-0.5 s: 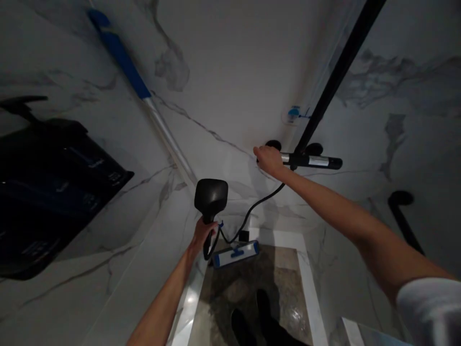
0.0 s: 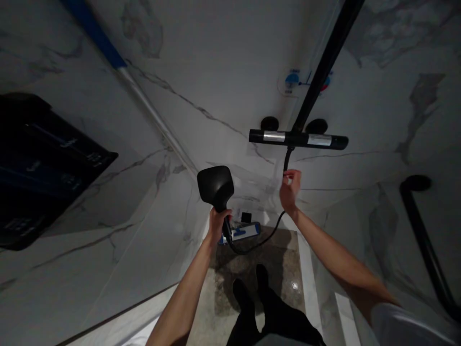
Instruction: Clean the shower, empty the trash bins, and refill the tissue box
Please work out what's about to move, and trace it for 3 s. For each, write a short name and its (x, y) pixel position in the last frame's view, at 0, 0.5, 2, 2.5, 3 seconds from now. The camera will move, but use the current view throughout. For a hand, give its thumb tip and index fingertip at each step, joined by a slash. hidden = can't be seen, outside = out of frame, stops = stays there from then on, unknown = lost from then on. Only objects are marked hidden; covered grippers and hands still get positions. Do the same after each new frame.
black handheld shower head: (217, 190) (254, 179) hidden hidden outside
left hand: (232, 210)/(226, 210) (267, 194)/(259, 193) outside outside (42, 240)/(30, 244)
right hand: (286, 172)/(279, 167) (252, 217)/(250, 213) outside outside outside

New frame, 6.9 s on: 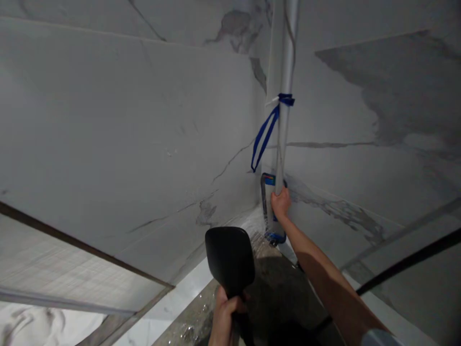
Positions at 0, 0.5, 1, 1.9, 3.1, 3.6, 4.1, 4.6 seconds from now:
black handheld shower head: (230, 263) (233, 259) (278, 255) (339, 248) (314, 222) (297, 222) (280, 221) (260, 219)
blue flat mop with silver pole: (282, 144) (277, 141) (274, 143) (246, 158) (242, 161) stops
left hand: (241, 303)/(242, 292) (246, 301)/(245, 285) (296, 224)/(289, 221) (270, 190)/(270, 187) (295, 263)/(292, 265) unknown

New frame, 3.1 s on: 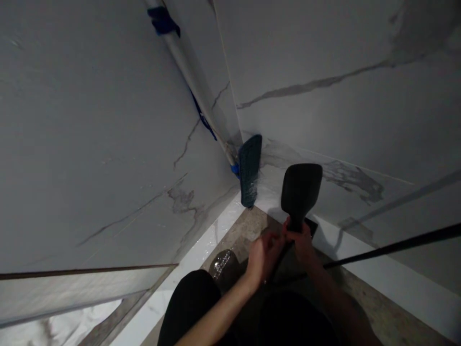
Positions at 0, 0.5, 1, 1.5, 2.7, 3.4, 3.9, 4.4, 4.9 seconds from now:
black handheld shower head: (300, 194) (280, 197) (258, 201) (232, 205) (253, 204) (278, 214) (277, 217) (272, 210) (261, 205)
round black drain cover: (304, 227) (304, 227) (304, 227) (307, 226) (296, 261) stops
round metal drain strainer: hidden hidden hidden hidden (319, 226) (311, 232) (317, 244) (329, 246) (304, 242)
right hand: (285, 230)/(287, 226) (252, 246)/(249, 240) unknown

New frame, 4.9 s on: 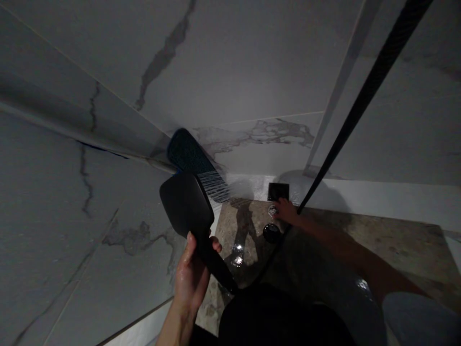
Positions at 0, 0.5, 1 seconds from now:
black handheld shower head: (189, 209) (119, 218) (90, 225)
round metal drain strainer: (273, 210) (272, 225) (272, 219)
left hand: (196, 234)/(205, 232) (138, 244)/(156, 233) (139, 253)/(149, 238)
right hand: (274, 213)/(275, 203) (272, 218)/(270, 217) (260, 231)/(253, 225)

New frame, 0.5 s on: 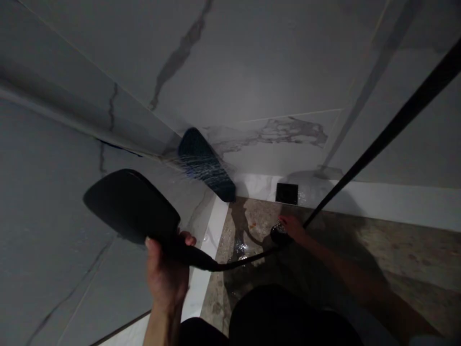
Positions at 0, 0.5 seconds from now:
black handheld shower head: (137, 211) (112, 217)
right hand: (280, 219)/(278, 218) (268, 231)/(261, 225)

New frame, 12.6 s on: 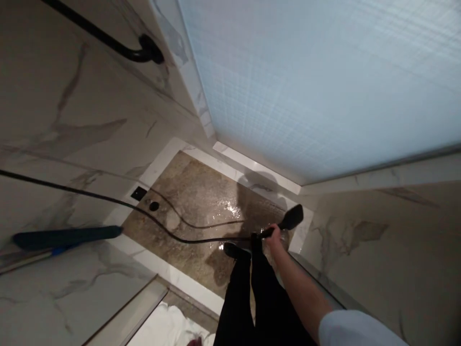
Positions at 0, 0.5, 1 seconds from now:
black handheld shower head: (290, 220) (310, 227) (279, 200)
right hand: (257, 219)/(256, 220) (296, 220)/(298, 226) (262, 202)/(262, 200)

